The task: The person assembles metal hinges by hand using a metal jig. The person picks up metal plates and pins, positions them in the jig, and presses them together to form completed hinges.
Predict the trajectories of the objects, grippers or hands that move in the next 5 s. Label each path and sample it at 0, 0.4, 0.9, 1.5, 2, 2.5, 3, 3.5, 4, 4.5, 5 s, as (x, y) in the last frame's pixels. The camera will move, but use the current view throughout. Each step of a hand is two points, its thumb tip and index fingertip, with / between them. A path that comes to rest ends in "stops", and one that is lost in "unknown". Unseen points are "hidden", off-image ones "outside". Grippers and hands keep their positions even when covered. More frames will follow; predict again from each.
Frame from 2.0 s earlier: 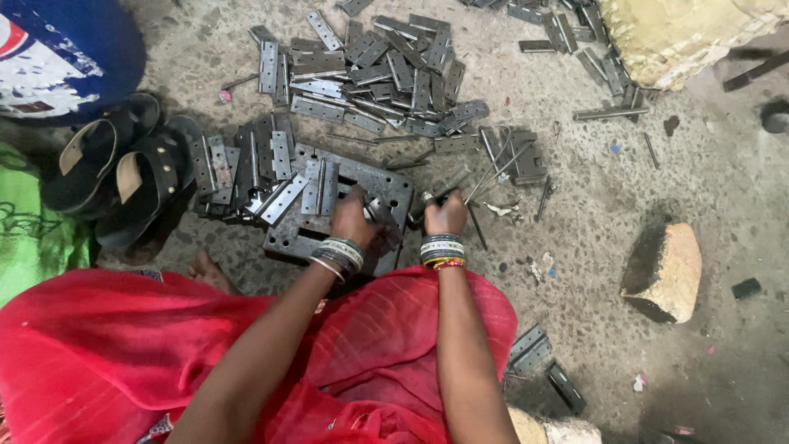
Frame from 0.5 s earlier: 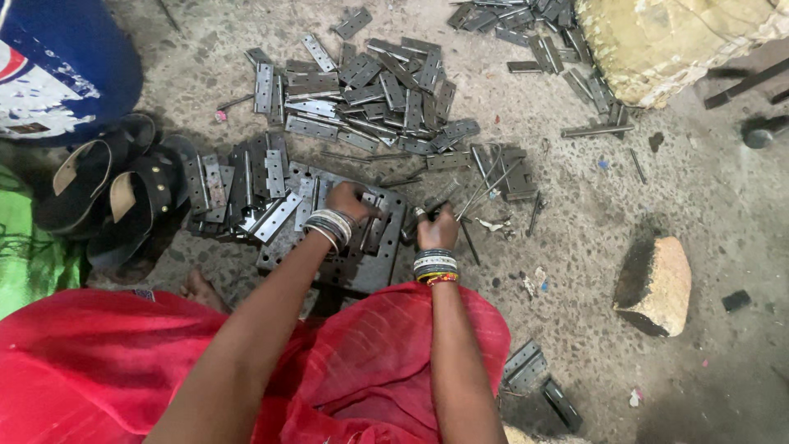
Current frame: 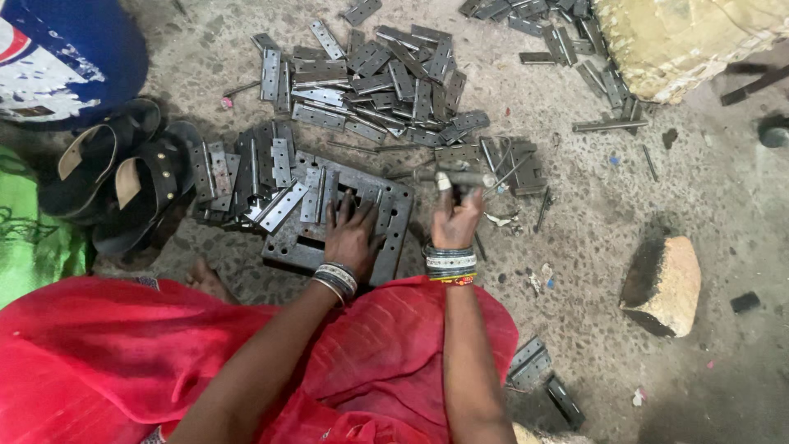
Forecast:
steel striking rod: (466, 180) (428, 178) (434, 175) (448, 178) (448, 177) (444, 188) stops
steel butt hinge: (376, 210) (377, 213) (377, 210) (377, 209) (378, 208) (377, 211) (372, 205) (370, 203) (368, 205) (370, 193) (364, 200)
left hand: (384, 236)/(376, 204) (383, 238)/(377, 206) (381, 237)/(376, 203) (383, 237)/(376, 204) (383, 237)/(377, 202) (381, 239)/(376, 204) (376, 220)/(351, 190) (377, 215)/(363, 201) (374, 213)/(368, 204) (372, 208)/(361, 196) (365, 202)/(352, 193)
right hand: (446, 190)/(459, 181) (416, 187)/(426, 178) (415, 177)/(420, 172) (427, 173)/(431, 171) (420, 177)/(426, 171) (416, 183)/(422, 175) (431, 197)/(444, 190) (426, 196)/(439, 188) stops

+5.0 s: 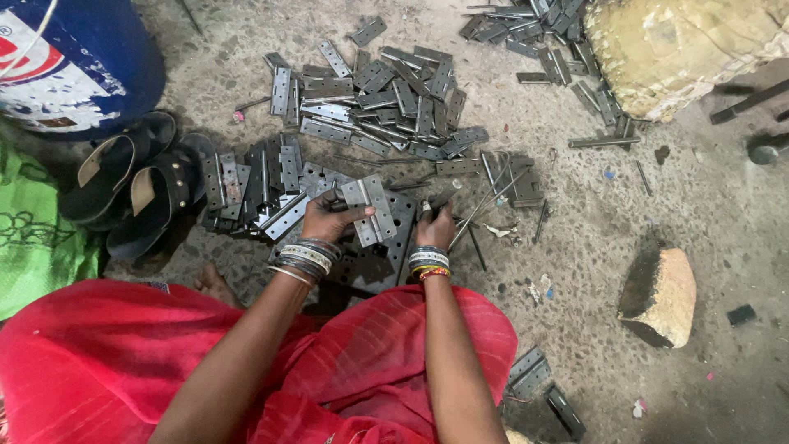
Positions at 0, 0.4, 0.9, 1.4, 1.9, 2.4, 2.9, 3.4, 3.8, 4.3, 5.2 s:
steel striking rod: (443, 197) (443, 198) (440, 209) (406, 220) (400, 214) (402, 213) (404, 218) (407, 214) (442, 218) (433, 211) (429, 202)
left hand: (370, 211)/(357, 203) (372, 215)/(360, 207) (368, 219)/(362, 196) (369, 225)/(371, 200) (368, 221)/(369, 200) (358, 231)/(368, 205) (360, 229)/(369, 204) (357, 232)/(366, 203) (373, 216)/(357, 184) (378, 200)/(353, 162) (357, 179)/(360, 179)
right hand: (427, 206)/(438, 199) (428, 207)/(439, 199) (428, 215)/(436, 208) (400, 224)/(413, 205) (398, 221)/(405, 203) (394, 224)/(404, 204) (393, 225)/(403, 216) (392, 228)/(407, 220) (427, 222)/(437, 218) (419, 223)/(426, 218) (417, 222)/(422, 211)

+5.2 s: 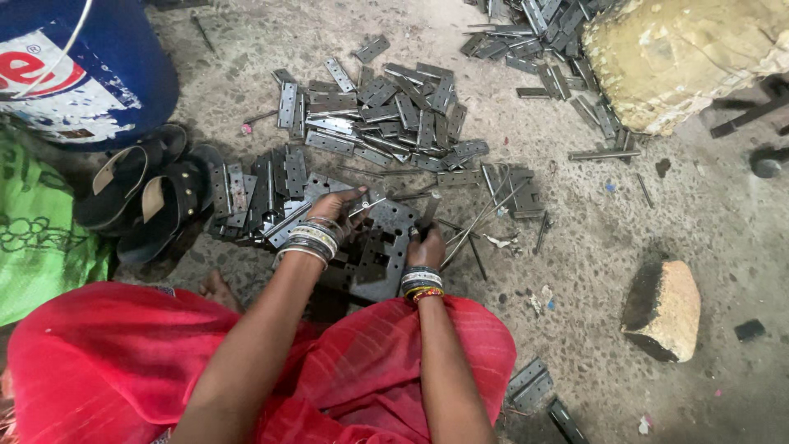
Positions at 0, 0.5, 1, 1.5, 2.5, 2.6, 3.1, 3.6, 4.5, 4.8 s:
steel striking rod: (429, 213) (429, 214) (423, 214) (420, 218) (438, 217) (444, 212) (401, 222) (376, 216) (356, 211) (344, 222)
steel butt hinge: (365, 206) (362, 207) (334, 211) (319, 206) hidden hidden hidden (331, 223) stops
left hand: (359, 190)/(361, 190) (353, 190)/(348, 183) (334, 218)/(320, 207) (331, 218)/(312, 204) (338, 207)/(313, 195) (335, 204)/(313, 196) (337, 208)/(327, 199) (346, 235)/(332, 213) (346, 236)/(344, 222) (343, 241)/(342, 222)
right hand: (417, 233)/(422, 223) (415, 232)/(422, 225) (413, 235)/(421, 227) (410, 236)/(419, 228) (420, 234)/(431, 233) (423, 232)/(432, 234) (395, 238)/(408, 233) (377, 247)/(388, 227) (363, 245)/(372, 222) (352, 250)/(361, 223)

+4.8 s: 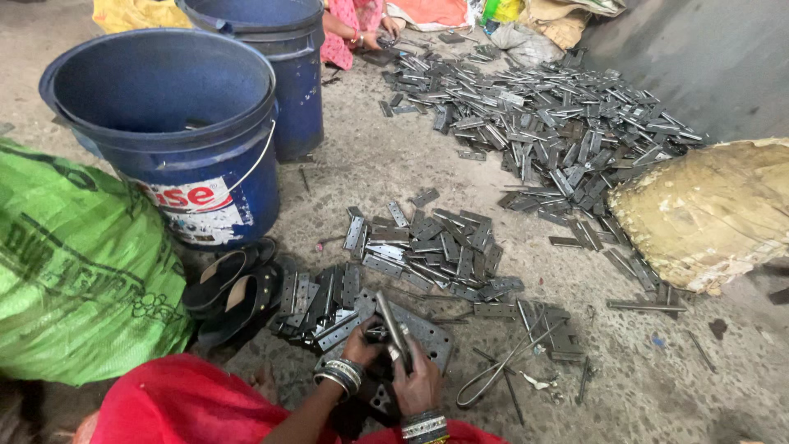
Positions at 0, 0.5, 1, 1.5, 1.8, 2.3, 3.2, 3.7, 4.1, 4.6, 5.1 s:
steel striking rod: (392, 327) (393, 325) (404, 323) (412, 310) (392, 320) (419, 336) stops
steel butt hinge: (376, 333) (378, 331) (380, 332) (382, 328) (377, 329) (385, 330) (386, 338) (344, 305) (303, 281) (346, 350) hidden
left hand: (387, 348)/(388, 329) (391, 346)/(390, 332) (393, 346)/(391, 332) (391, 343)/(390, 326) (388, 340)/(387, 321) (398, 342)/(389, 329) (398, 347)/(392, 336) (361, 320)/(342, 315) (323, 294)/(296, 286) (351, 345)/(332, 350) (283, 115)/(282, 122)
right hand: (396, 354)/(406, 329) (400, 357)/(409, 337) (407, 353)/(418, 330) (416, 346)/(427, 324) (397, 349)/(406, 328) (420, 348)/(429, 337) (416, 350)/(429, 340) (416, 347)/(431, 340) (418, 352)/(433, 341) (417, 350)/(436, 337) (416, 353)/(441, 338)

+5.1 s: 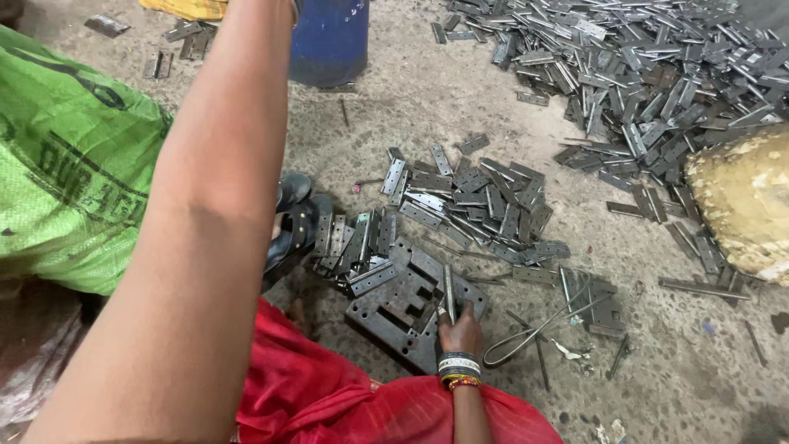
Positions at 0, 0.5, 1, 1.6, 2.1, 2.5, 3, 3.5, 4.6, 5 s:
small stack of steel hinges: hidden (370, 230) (371, 227) (371, 227) (369, 210) (373, 222) (378, 223) (382, 226) (386, 223) (391, 225)
left hand: (329, 43)/(328, 52) (382, 254)/(345, 219) (374, 247)/(360, 225) (378, 237)/(362, 233) (380, 213)/(372, 207) (381, 222)/(368, 219) (389, 232)/(369, 216) (390, 235)/(374, 219) (397, 219)/(374, 196) (385, 206)/(377, 199)

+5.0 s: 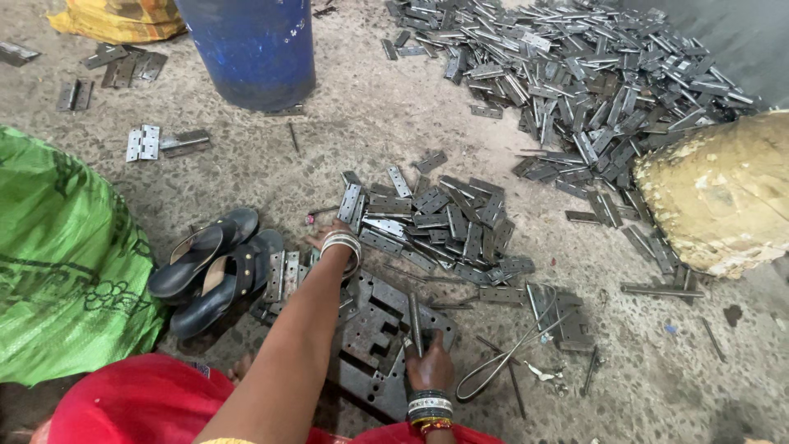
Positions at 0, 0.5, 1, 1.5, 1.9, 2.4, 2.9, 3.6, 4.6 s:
steel striking rod: (415, 324) (414, 316) (422, 326) (421, 329) (416, 326) (416, 325) (408, 292) (384, 297) (407, 287)
small stack of steel hinges: (348, 248) (350, 249) (353, 250) (357, 246) (355, 264) (373, 304) stops
left hand: (340, 228)/(330, 221) (342, 224)/(331, 215) (367, 248)/(347, 238) (373, 256)/(350, 231) (367, 263)/(353, 251) (387, 320)/(383, 301) (383, 317)/(379, 302) (383, 314)/(374, 294) (381, 318)/(376, 302)
right hand: (408, 344)/(429, 335) (405, 338)/(429, 328) (417, 351)/(447, 335) (412, 344)/(437, 335) (407, 344)/(434, 336) (412, 348)/(433, 336) (410, 334)/(424, 313) (391, 327)/(400, 303) (405, 335)/(417, 309)

